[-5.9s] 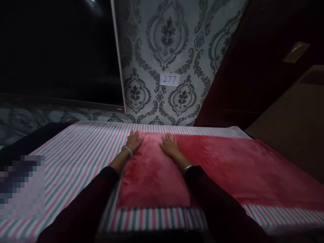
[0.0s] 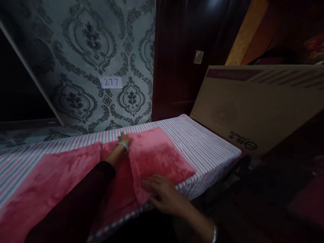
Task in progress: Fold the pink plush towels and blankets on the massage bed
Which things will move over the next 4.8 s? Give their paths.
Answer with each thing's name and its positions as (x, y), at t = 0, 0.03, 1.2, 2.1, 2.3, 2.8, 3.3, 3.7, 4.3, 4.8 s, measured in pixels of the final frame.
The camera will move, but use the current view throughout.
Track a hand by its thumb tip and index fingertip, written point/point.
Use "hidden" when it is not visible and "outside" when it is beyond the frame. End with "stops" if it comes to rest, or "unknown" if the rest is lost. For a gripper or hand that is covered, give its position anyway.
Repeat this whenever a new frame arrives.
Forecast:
pink plush blanket: (119, 179) (119, 178) (122, 178) (114, 171) (113, 175) (112, 173) (113, 173) (113, 172) (119, 177) (116, 168)
left hand: (132, 135)/(128, 130) (132, 135)/(128, 129) (145, 140)/(138, 134) (152, 180)/(155, 166) (150, 198)/(150, 183) (151, 194)/(147, 186) (147, 176)/(145, 176) (147, 167)/(149, 166) (151, 148)/(152, 148) (144, 189)/(146, 192)
right hand: (149, 195)/(141, 181) (152, 187)/(145, 173) (160, 136)/(160, 132) (175, 160)/(173, 154) (178, 175)/(174, 165) (178, 175)/(174, 167) (178, 173)/(174, 165) (179, 170)/(175, 164) (181, 163)/(180, 162) (188, 166)/(185, 164)

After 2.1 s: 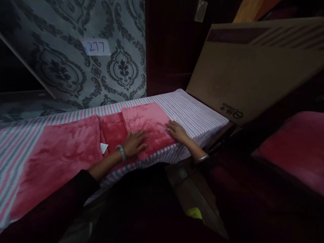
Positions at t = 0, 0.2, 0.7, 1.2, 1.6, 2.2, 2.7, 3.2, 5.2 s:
pink plush blanket: (111, 138) (111, 141) (110, 140) (111, 139) (110, 138) (116, 141) (113, 136) (111, 136) (117, 143)
left hand: (146, 144)/(148, 134) (144, 155)/(144, 146) (145, 154)/(142, 148) (141, 140)/(139, 140) (141, 133)/(143, 132) (143, 117)/(144, 117) (140, 150)/(141, 153) (140, 140)/(144, 141) unknown
right hand: (166, 129)/(165, 124) (169, 140)/(166, 133) (169, 141)/(165, 135) (169, 139)/(165, 133) (169, 136)/(167, 132) (172, 131)/(170, 131) (178, 133)/(176, 132) (175, 130)/(170, 123) (134, 151)/(129, 142)

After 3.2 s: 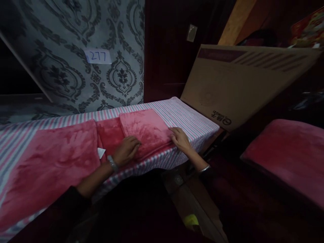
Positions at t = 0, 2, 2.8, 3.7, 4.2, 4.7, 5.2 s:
pink plush blanket: (110, 140) (115, 148) (115, 148) (120, 146) (120, 148) (120, 147) (119, 145)
right hand: (171, 135)/(167, 128) (131, 156)/(127, 147) (93, 179)/(93, 158) (98, 165)/(94, 151) (95, 183)/(91, 165) (128, 164)/(126, 147) (141, 145)/(139, 136)

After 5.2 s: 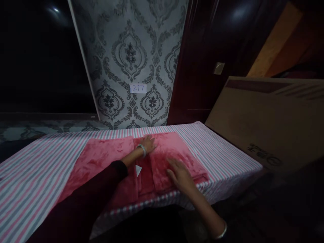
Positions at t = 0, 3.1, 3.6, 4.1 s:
pink plush blanket: (144, 165) (104, 177) (112, 175) (115, 169)
left hand: (156, 146)/(155, 140) (71, 160)/(76, 162) (90, 159)/(88, 151) (90, 160)/(87, 150)
right hand: (167, 171)/(165, 160) (90, 143)/(92, 131) (138, 155)/(139, 148) unknown

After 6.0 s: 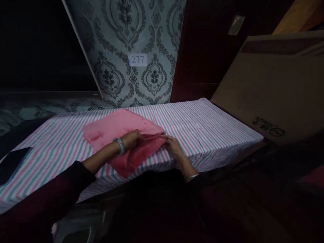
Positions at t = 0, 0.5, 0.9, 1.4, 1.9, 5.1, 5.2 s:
right hand: (164, 141)/(161, 137) (159, 135)/(158, 135) (153, 136)/(151, 138) (157, 133)/(157, 131) (157, 133)/(157, 132) (155, 139)/(160, 126) (156, 140)/(160, 127)

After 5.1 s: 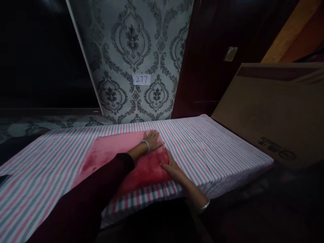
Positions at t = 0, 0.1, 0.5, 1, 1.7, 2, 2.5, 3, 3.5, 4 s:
left hand: (163, 144)/(159, 134) (162, 143)/(158, 134) (162, 143)/(158, 135) (140, 141)/(141, 133) (131, 144)/(129, 137) (121, 144)/(117, 138) (115, 146)/(110, 141) (115, 148)/(110, 140) (129, 176)/(127, 160) (126, 177)/(126, 162)
right hand: (160, 162)/(165, 147) (160, 164)/(164, 147) (161, 164)/(164, 149) (146, 153)/(145, 142) (140, 150)/(141, 140) (141, 142)/(142, 136) (143, 139)/(145, 136) (141, 143)/(142, 136) (137, 170)/(136, 157) (136, 168)/(133, 156)

